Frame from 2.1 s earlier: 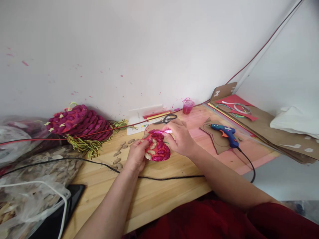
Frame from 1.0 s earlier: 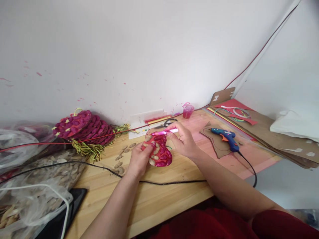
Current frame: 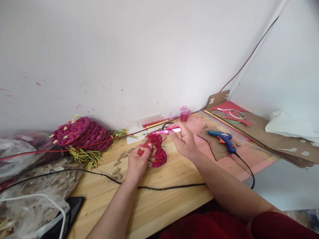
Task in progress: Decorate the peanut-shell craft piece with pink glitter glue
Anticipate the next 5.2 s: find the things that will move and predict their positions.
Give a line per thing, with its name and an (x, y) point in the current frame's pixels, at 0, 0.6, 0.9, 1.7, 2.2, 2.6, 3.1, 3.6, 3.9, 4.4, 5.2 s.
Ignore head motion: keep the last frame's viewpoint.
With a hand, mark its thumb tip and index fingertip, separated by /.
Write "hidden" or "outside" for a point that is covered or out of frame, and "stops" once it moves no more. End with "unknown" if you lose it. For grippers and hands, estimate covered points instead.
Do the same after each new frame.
pink peanut-shell craft piece: (155, 151) (155, 151) (156, 151) (154, 146) (153, 145) (152, 144) (152, 144) (153, 144) (153, 144) (153, 146) (153, 149)
left hand: (152, 146)/(152, 145) (152, 146)/(151, 144) (152, 146)/(151, 143) (150, 145)/(147, 137) (150, 145)/(149, 143) (150, 145)/(149, 141) (150, 144)/(149, 141) (151, 144)/(148, 141) (151, 144)/(149, 142) stops
right hand: (169, 131)/(168, 130) (169, 131)/(168, 131) (169, 131)/(168, 131) (172, 132)/(170, 132) (174, 132)/(172, 132) (176, 129)/(173, 129) (175, 129)/(173, 129) (175, 129)/(173, 130) (174, 130)/(172, 130) (171, 132)/(169, 132) (167, 135)/(166, 135)

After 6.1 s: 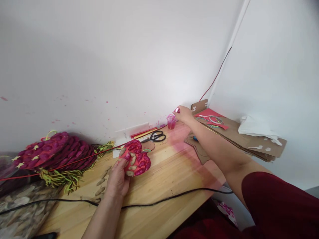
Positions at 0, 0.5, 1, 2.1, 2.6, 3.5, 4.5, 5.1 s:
pink peanut-shell craft piece: (136, 159) (137, 158) (138, 158) (142, 163) stops
pink and white glue brush pen: (175, 111) (172, 116) (174, 113) (144, 153) (143, 154) (143, 153) (142, 156) (141, 158)
left hand: (130, 156)/(131, 151) (133, 157)/(132, 151) (135, 155)/(133, 152) (140, 158)/(139, 161) (139, 160)/(138, 165) stops
right hand: (174, 112)/(175, 112) (170, 118)/(173, 118) (172, 115)/(173, 115) (146, 153)/(144, 151) (145, 154)/(142, 152) (145, 154)/(142, 153) (144, 157)/(139, 157) (144, 159)/(139, 160)

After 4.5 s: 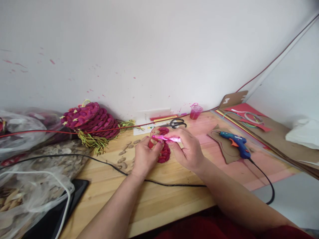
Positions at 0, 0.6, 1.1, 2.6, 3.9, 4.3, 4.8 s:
pink peanut-shell craft piece: (161, 147) (162, 147) (162, 147) (164, 148) (165, 149) stops
pink and white glue brush pen: (167, 139) (167, 140) (168, 140) (171, 133) (171, 134) (172, 132) (173, 131)
left hand: (160, 142)/(158, 147) (161, 142)/(159, 147) (161, 142)/(158, 147) (165, 141)/(160, 139) (166, 142)/(162, 141) stops
right hand: (170, 140)/(165, 139) (169, 142)/(165, 141) (170, 141)/(166, 141) (172, 135)/(169, 135) (172, 133)/(170, 134) (174, 131)/(172, 130) (175, 130)/(173, 130)

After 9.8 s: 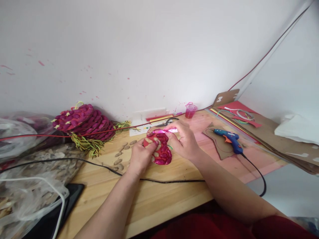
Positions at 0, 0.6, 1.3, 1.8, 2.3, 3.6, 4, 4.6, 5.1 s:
pink peanut-shell craft piece: (160, 149) (160, 148) (159, 147) (158, 144) (158, 144) (157, 141) (155, 137) stops
pink and white glue brush pen: (166, 131) (165, 133) (166, 131) (195, 106) (195, 102) (174, 123) (172, 131) (173, 129) (172, 132)
left hand: (160, 141)/(157, 142) (161, 140)/(156, 140) (159, 141)/(156, 141) (159, 141)/(155, 139) (159, 142)/(155, 138) (156, 140)/(154, 145) stops
right hand: (167, 132)/(165, 133) (166, 132)/(164, 133) (167, 131)/(165, 132) (196, 103)/(194, 103) (192, 104)/(194, 105) (177, 118)/(177, 120) (173, 130)/(173, 127) (174, 127)/(174, 127) (172, 131)/(172, 130)

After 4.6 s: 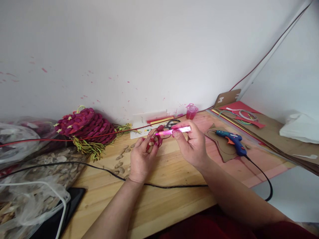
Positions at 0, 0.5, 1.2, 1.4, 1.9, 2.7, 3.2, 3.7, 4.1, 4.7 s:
pink and white glue brush pen: (173, 131) (172, 135) (173, 135) (171, 138) (174, 135) (173, 133) (173, 132) (176, 129) (174, 129) (173, 128)
right hand: (174, 130)/(174, 129) (172, 134)/(172, 133) (172, 135)/(172, 134) (170, 138)/(170, 138) (173, 135)/(173, 135) (175, 132)/(174, 132) (174, 133)/(174, 132) (177, 129)/(177, 129) (176, 127)/(176, 127) (175, 126)/(175, 126)

